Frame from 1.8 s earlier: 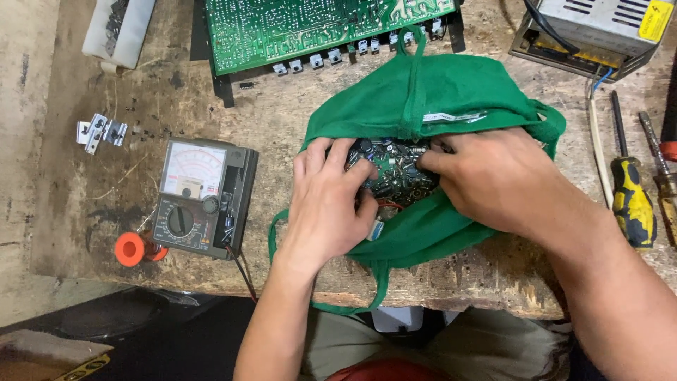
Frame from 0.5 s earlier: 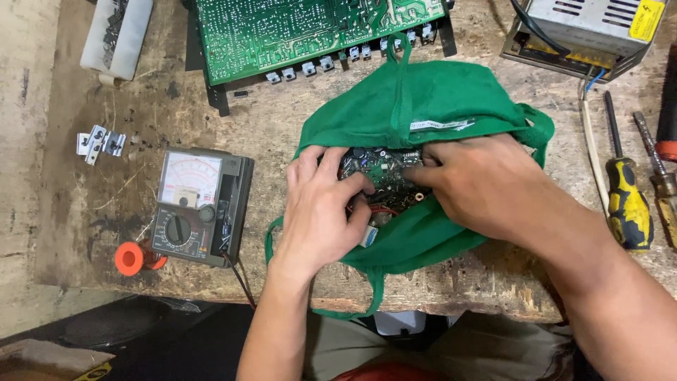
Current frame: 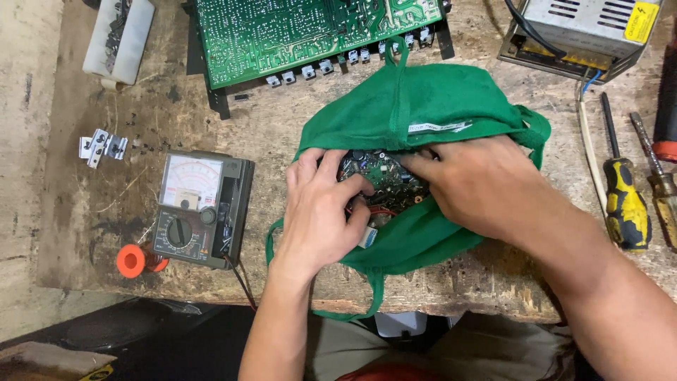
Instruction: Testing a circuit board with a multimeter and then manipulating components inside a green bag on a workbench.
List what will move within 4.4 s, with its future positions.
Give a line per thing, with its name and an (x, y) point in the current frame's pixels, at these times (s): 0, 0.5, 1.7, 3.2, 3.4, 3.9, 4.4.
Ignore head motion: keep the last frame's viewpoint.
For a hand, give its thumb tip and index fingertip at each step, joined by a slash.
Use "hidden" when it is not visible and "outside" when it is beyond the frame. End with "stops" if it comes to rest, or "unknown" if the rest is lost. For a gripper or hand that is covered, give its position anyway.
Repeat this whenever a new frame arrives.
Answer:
left hand: (358, 204)/(365, 194) (359, 205)/(366, 195) (358, 206)/(367, 191) (356, 199)/(367, 192) (356, 196)/(368, 190) (359, 188)/(370, 178) (370, 188)/(370, 177)
right hand: (434, 173)/(409, 160) (437, 169)/(408, 160) (438, 166)/(418, 153) (417, 162)/(426, 175) (417, 159)/(427, 177) (407, 165)/(419, 169) (380, 190)/(382, 182)

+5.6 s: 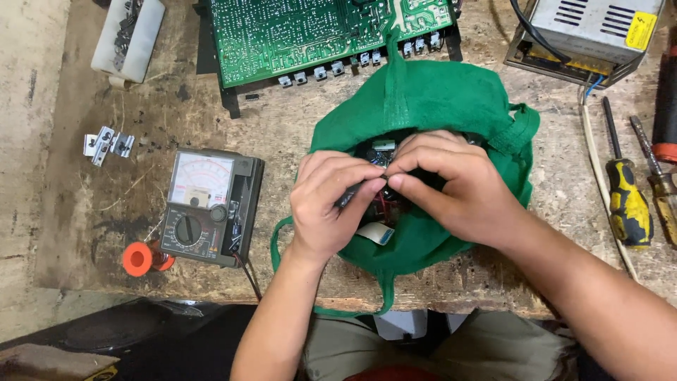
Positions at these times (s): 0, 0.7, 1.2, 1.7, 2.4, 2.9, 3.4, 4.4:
left hand: (383, 179)/(381, 172) (382, 178)/(381, 171) (382, 179)/(381, 172) (373, 185)/(388, 161) (370, 187)/(379, 170) (366, 191)/(377, 168) (365, 190)/(371, 180) (365, 187)/(386, 140)
right hand: (389, 183)/(390, 177) (388, 184)/(390, 179) (387, 185)/(390, 181) (418, 172)/(419, 159) (435, 163)/(446, 166) (437, 166)/(433, 161) (434, 173)/(401, 153) (434, 173)/(408, 135)

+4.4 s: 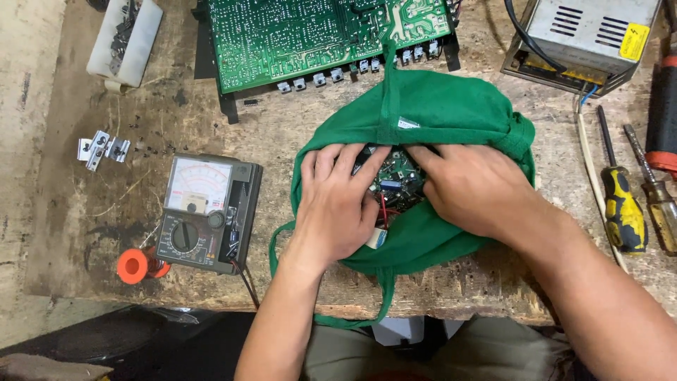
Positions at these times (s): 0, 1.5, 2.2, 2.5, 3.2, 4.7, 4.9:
left hand: (365, 193)/(386, 148) (376, 186)/(373, 176) (375, 186)/(372, 176) (376, 185)/(373, 178) (375, 186)/(383, 158) (366, 182)/(367, 177) (366, 188)/(367, 187)
right hand: (434, 180)/(408, 142) (432, 177)/(406, 161) (413, 169)/(419, 167) (424, 170)/(409, 166) (429, 173)/(411, 161) (419, 174)/(415, 166) (423, 168)/(418, 164)

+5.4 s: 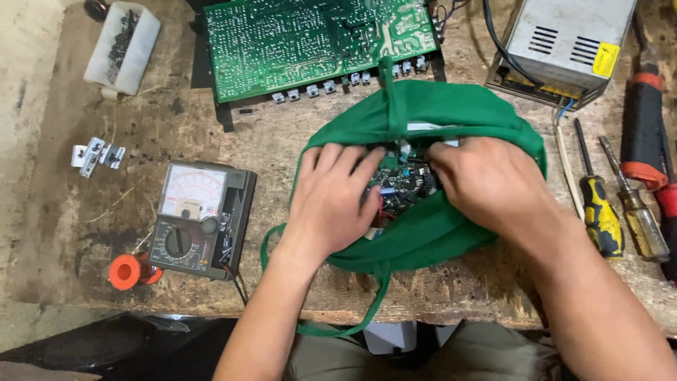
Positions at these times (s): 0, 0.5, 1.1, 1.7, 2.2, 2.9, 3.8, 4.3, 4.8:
green fabric bag: (417, 176) (418, 163) (415, 166) (402, 164) (403, 165) (405, 165) (438, 179) (432, 186) (438, 188)
left hand: (374, 184)/(380, 150) (373, 151)/(390, 116) (388, 160)/(376, 143) (355, 142)/(356, 120) (344, 137)/(354, 115) (351, 131)/(350, 110) (429, 217)/(419, 188) (433, 228)/(411, 191) (433, 234)/(415, 213)
right hand: (437, 161)/(445, 165) (453, 145)/(414, 114) (438, 148)/(428, 132) (433, 167)/(393, 145) (423, 164)/(415, 153) (411, 173)/(405, 137) (474, 171)/(477, 152) (469, 200)/(469, 212) (485, 180)/(455, 180)

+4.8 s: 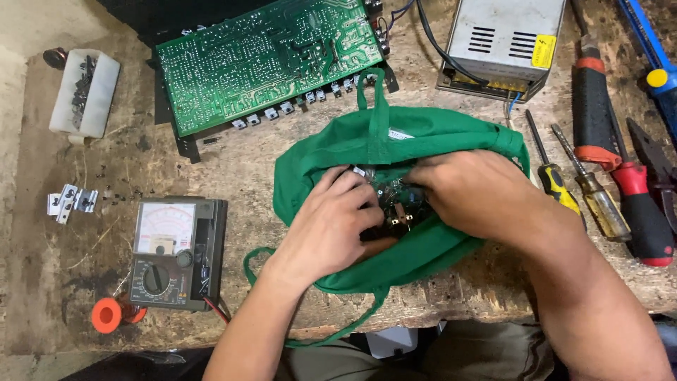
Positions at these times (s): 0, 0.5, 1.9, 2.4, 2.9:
left hand: (395, 244)/(376, 226) (398, 236)/(381, 225) (385, 233)/(372, 168) (391, 240)/(375, 162) (386, 237)/(376, 172)
right hand: (440, 185)/(413, 187) (420, 214)/(416, 189) (420, 196)/(404, 171) (416, 196)/(413, 175) (402, 201)/(405, 186)

